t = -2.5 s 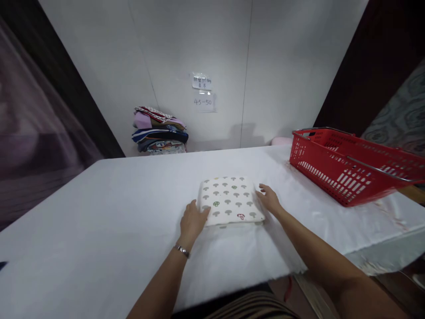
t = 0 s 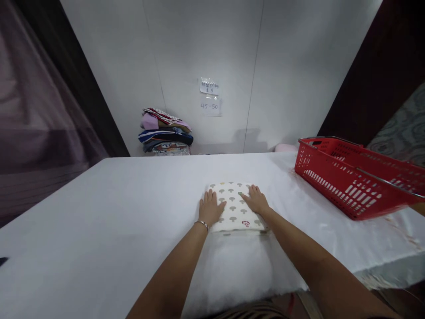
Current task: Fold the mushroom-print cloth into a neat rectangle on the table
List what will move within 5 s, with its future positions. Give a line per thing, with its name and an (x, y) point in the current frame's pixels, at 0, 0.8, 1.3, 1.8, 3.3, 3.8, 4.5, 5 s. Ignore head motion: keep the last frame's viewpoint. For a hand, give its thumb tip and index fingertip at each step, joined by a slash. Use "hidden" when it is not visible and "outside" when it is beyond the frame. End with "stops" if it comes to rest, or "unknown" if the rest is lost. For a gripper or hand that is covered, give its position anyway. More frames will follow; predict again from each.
left hand: (224, 201)/(216, 192) (224, 201)/(216, 193) (221, 222)/(218, 210) (210, 231)/(216, 219) (222, 229)/(225, 220) (229, 228)/(233, 228) (231, 227)/(234, 227) (229, 229)/(233, 230)
right hand: (242, 194)/(249, 187) (244, 196)/(247, 188) (253, 219)/(250, 207) (262, 229)/(250, 219) (247, 221)/(241, 216) (247, 221)/(242, 216) (246, 223)/(240, 217) (250, 227)/(239, 220)

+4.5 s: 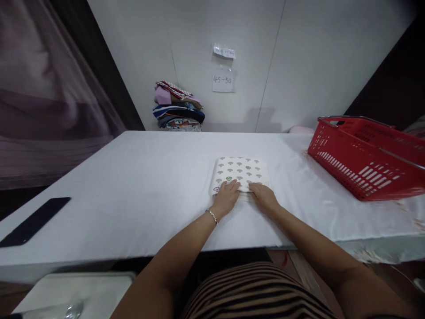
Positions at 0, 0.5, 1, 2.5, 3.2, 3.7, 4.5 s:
folded mushroom-print cloth: (240, 176) (239, 176) (239, 177) (240, 179) (240, 179) (229, 185) (225, 186)
left hand: (238, 193)/(240, 195) (235, 195)/(239, 196) (234, 195)/(237, 187) (232, 177)/(225, 169) (224, 174)/(217, 172) (207, 168)/(202, 163) (217, 179)/(210, 172)
right hand: (251, 191)/(246, 187) (254, 196)/(245, 189) (250, 200)/(244, 189) (249, 175)/(253, 169) (265, 184)/(270, 174) (253, 195)/(250, 185) (232, 174)/(235, 165)

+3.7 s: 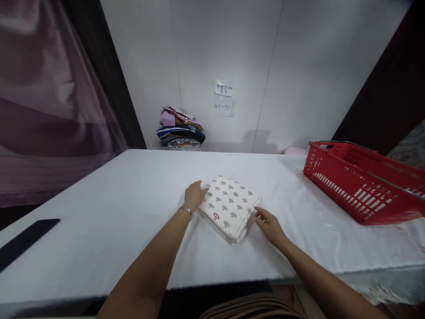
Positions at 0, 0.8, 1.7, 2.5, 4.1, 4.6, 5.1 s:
folded mushroom-print cloth: (228, 206) (224, 207) (231, 207) (233, 208) (234, 208) (230, 217) (233, 214)
left hand: (208, 188)/(202, 183) (217, 199)/(210, 191) (214, 203)/(208, 196) (216, 222)/(209, 210) (213, 209)/(201, 205) unknown
right hand: (253, 218)/(250, 207) (232, 194)/(234, 185) (249, 203)/(253, 204) (206, 198)/(206, 188) (251, 195)/(245, 206) (251, 203)/(243, 209) (248, 201)/(246, 196)

